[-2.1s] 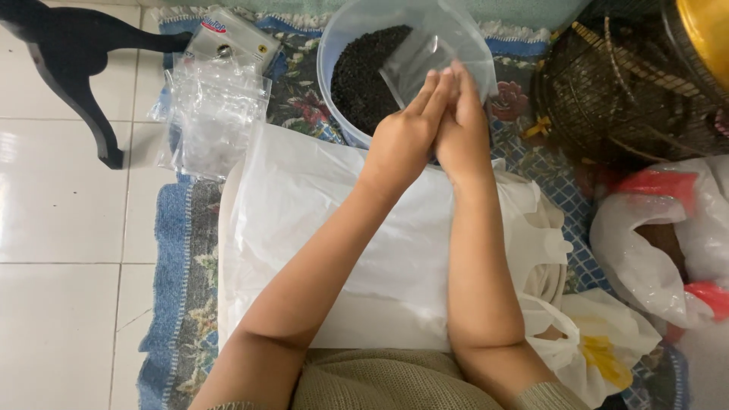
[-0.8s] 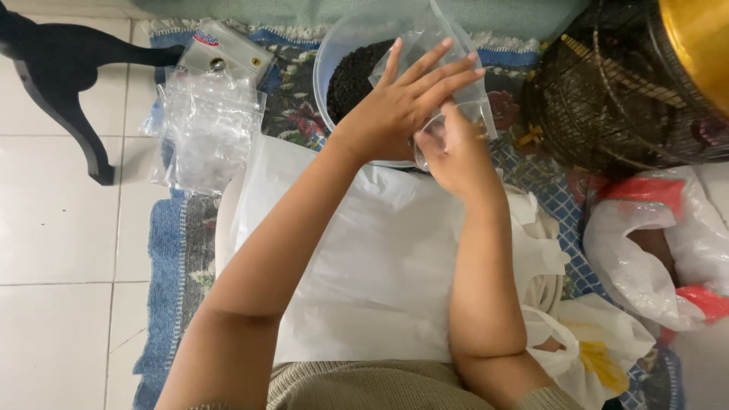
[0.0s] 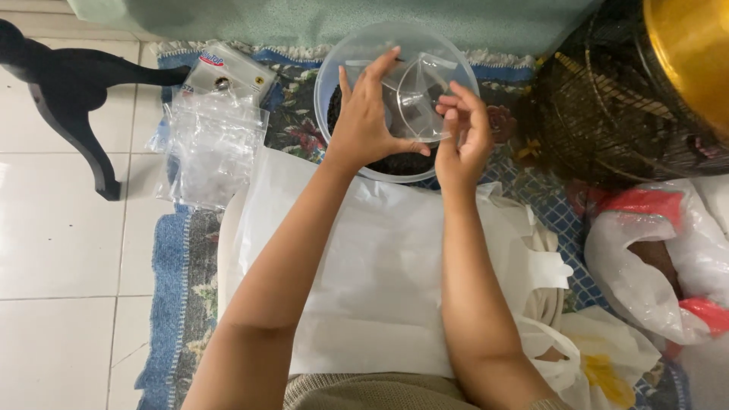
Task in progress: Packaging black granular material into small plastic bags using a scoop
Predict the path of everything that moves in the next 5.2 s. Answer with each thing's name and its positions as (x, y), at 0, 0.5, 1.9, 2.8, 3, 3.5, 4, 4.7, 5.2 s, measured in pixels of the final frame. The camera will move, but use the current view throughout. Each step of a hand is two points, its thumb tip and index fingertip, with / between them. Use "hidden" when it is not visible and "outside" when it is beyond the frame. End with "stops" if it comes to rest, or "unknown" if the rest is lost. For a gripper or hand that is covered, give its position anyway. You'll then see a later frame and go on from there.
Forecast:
small clear plastic bag: (410, 97) (385, 68) (379, 71) (379, 69) (378, 69) (382, 67) (388, 75) (397, 92) (407, 106)
left hand: (432, 156)/(394, 54) (418, 129)/(346, 40) (422, 134)/(342, 32) (421, 133)/(345, 33) (419, 129)/(343, 29) (416, 128)/(348, 34) (419, 138)/(360, 35) (420, 156)/(374, 67) (421, 169)/(389, 74)
right hand: (454, 111)/(451, 87) (453, 105)/(460, 83) (409, 137)/(402, 116) (405, 134)/(403, 111) (405, 132)/(401, 110) (407, 132)/(399, 116) (392, 154)/(394, 129) (431, 109)/(458, 68) (422, 117)/(418, 112)

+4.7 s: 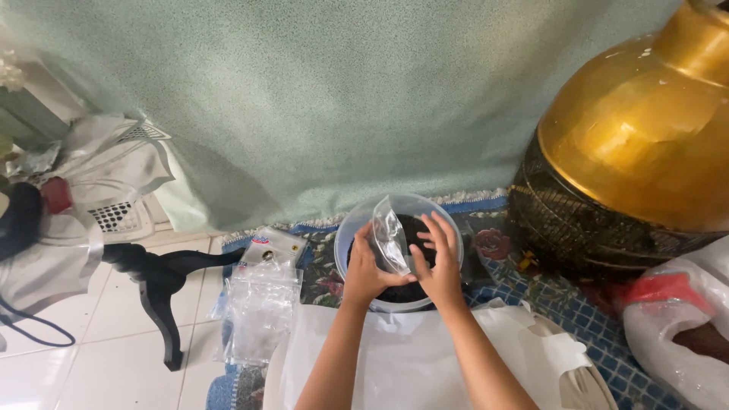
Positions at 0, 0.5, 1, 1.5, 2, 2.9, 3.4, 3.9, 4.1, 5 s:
small clear plastic bag: (391, 238) (398, 247) (397, 241) (393, 237) (392, 236) (403, 249) (385, 237) stops
left hand: (419, 281)/(371, 226) (422, 291)/(381, 228) (417, 285)/(376, 215) (419, 279)/(372, 214) (419, 277)/(371, 211) (417, 283)/(391, 224) (412, 270)/(365, 216) (412, 264)/(365, 218) (408, 262)/(361, 218) (406, 261)/(369, 216)
right hand: (416, 245)/(425, 217) (409, 252)/(406, 249) (413, 244)/(398, 238) (414, 247)/(405, 224) (416, 248)/(412, 230) (444, 243)/(425, 250) (411, 267)/(412, 242) (411, 282)/(409, 265) (399, 276)/(404, 267) (396, 274)/(405, 271)

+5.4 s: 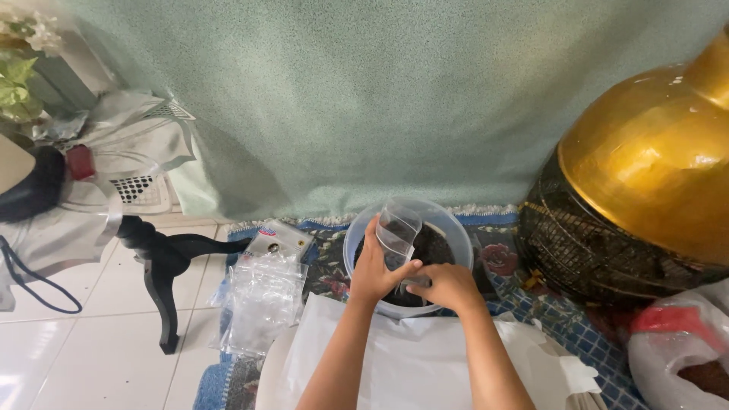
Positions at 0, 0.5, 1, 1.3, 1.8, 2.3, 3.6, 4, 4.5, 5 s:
small clear plastic bag: (398, 233) (397, 234) (389, 232) (403, 231) (427, 232) (426, 231) (410, 240) stops
small translucent scoop cup: (418, 281) (417, 281) (440, 247) (457, 214) (473, 205) (457, 208) (436, 214) stops
left hand: (424, 263)/(379, 214) (422, 262)/(378, 215) (416, 257)/(378, 216) (423, 270)/(390, 228) (433, 264)/(403, 193) (450, 262)/(433, 191) (436, 267)/(401, 213) (436, 269)/(401, 212) stops
right hand: (404, 283)/(418, 280) (401, 288)/(411, 281) (450, 239)/(449, 225) (468, 229)/(484, 199) (480, 222)/(499, 201) (466, 223)/(486, 197) (437, 237)/(460, 207) (440, 238)/(465, 207) (437, 237)/(458, 208) (437, 237)/(457, 207)

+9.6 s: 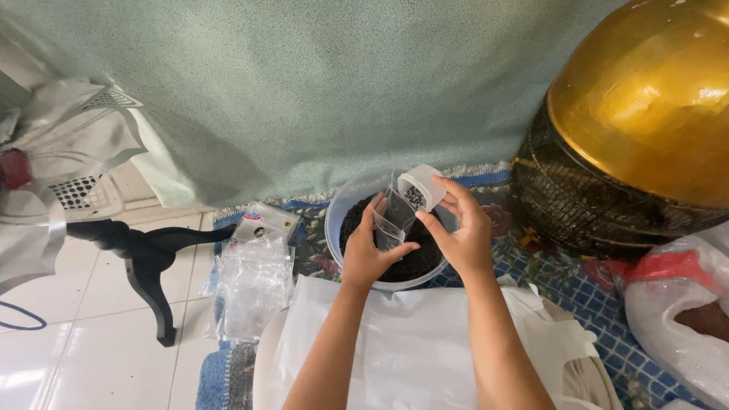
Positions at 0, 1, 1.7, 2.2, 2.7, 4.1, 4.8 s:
small clear plastic bag: (393, 216) (394, 219) (393, 217) (392, 217) (395, 214) (343, 205) (365, 200)
small translucent scoop cup: (421, 187) (421, 187) (422, 186) (421, 187) (436, 184) hidden (414, 232)
left hand: (421, 246)/(379, 192) (421, 246)/(382, 191) (422, 245)/(382, 191) (421, 246)/(381, 191) (419, 242)/(379, 191) (372, 230)/(303, 195) (389, 220)/(344, 183)
right hand: (417, 211)/(435, 177) (419, 209)/(440, 177) (418, 211)/(439, 179) (418, 211)/(437, 180) (433, 205)/(455, 177) (399, 238)/(398, 220) (413, 248)/(414, 211)

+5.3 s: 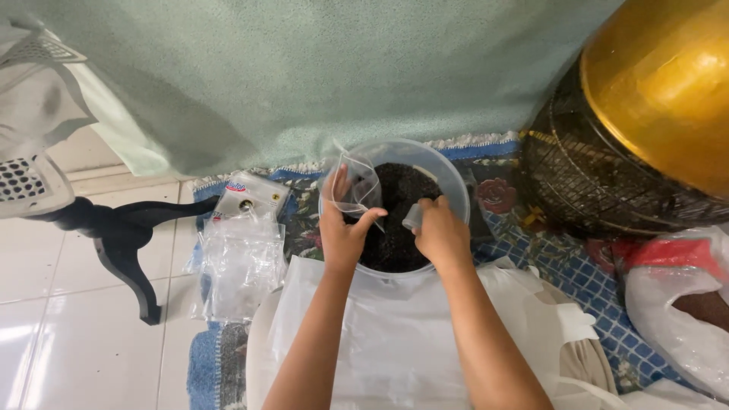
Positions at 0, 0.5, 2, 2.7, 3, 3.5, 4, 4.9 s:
small clear plastic bag: (353, 187) (353, 184) (389, 206) (402, 206) (404, 207) (403, 209) (408, 209) (409, 207)
small translucent scoop cup: (413, 218) (398, 222) (448, 182) (450, 171) stops
left hand: (388, 208)/(336, 167) (387, 208)/(330, 169) (419, 232)/(372, 188) (431, 245)/(388, 187) (431, 247)/(388, 188) (431, 245)/(389, 186) (433, 248)/(395, 190) (434, 251)/(395, 191)
right hand: (417, 231)/(423, 204) (398, 238)/(406, 210) (460, 198)/(472, 163) (448, 197)/(480, 161) (438, 200)/(472, 164) stops

